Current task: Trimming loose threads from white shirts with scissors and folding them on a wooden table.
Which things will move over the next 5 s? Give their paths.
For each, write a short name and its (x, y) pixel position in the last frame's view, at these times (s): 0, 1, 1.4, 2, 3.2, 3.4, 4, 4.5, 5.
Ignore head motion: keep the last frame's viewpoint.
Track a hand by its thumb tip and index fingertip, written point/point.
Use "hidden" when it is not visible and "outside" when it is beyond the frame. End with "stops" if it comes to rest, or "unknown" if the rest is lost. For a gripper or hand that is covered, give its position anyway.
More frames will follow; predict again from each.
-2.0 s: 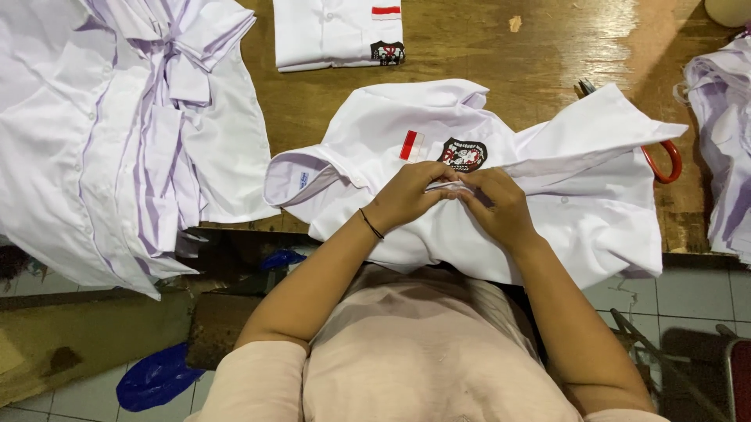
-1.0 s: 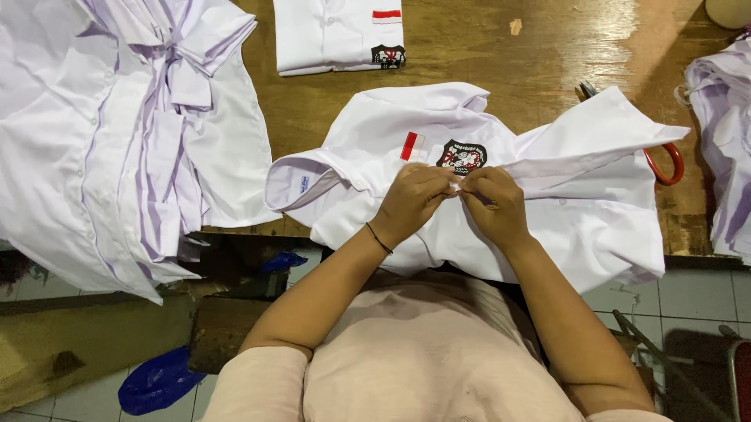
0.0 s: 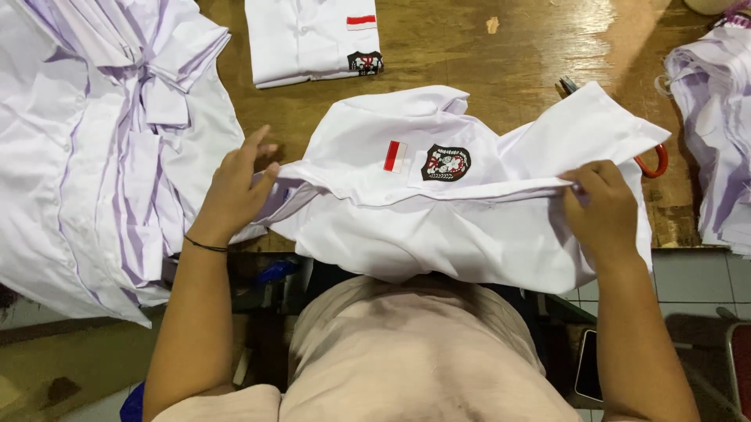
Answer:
white shirt with crest and flag patch: (460, 190) (429, 195) (422, 189) (403, 188) stops
left hand: (275, 166)/(274, 133) (205, 169)/(217, 150) (179, 167)/(189, 147) (220, 191)/(216, 153) (432, 174)/(431, 178) (432, 177)/(431, 181) (440, 191)/(435, 186) stops
right hand: (569, 188)/(563, 176) (594, 176)/(608, 169) (626, 161)/(625, 155) (551, 162)/(559, 145) (438, 191)/(444, 186) (438, 191)/(445, 188) (439, 189)/(445, 178) (442, 191)/(448, 192) (444, 190)/(449, 193)

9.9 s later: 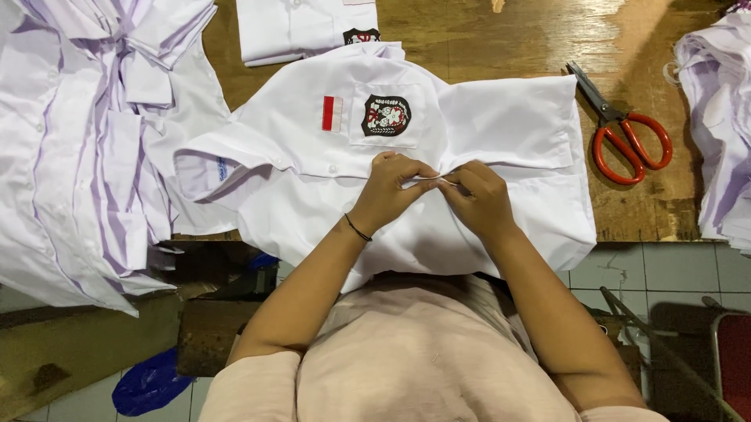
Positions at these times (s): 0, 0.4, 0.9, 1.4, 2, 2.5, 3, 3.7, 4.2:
left hand: (437, 185)/(435, 175) (433, 186)/(436, 185) (435, 184)/(434, 177) (430, 175)/(438, 172) (423, 173)/(437, 172) (432, 178)/(439, 175) (443, 189)/(443, 184) (508, 163)/(504, 158) (506, 171)/(498, 166)
right hand: (436, 180)/(448, 183) (440, 179)/(447, 180) (445, 181)/(452, 190) (443, 179)/(449, 186) (443, 182)/(450, 187) (445, 179)/(449, 182) (506, 196)/(515, 163) (515, 193)/(520, 184) (514, 187)/(517, 181)

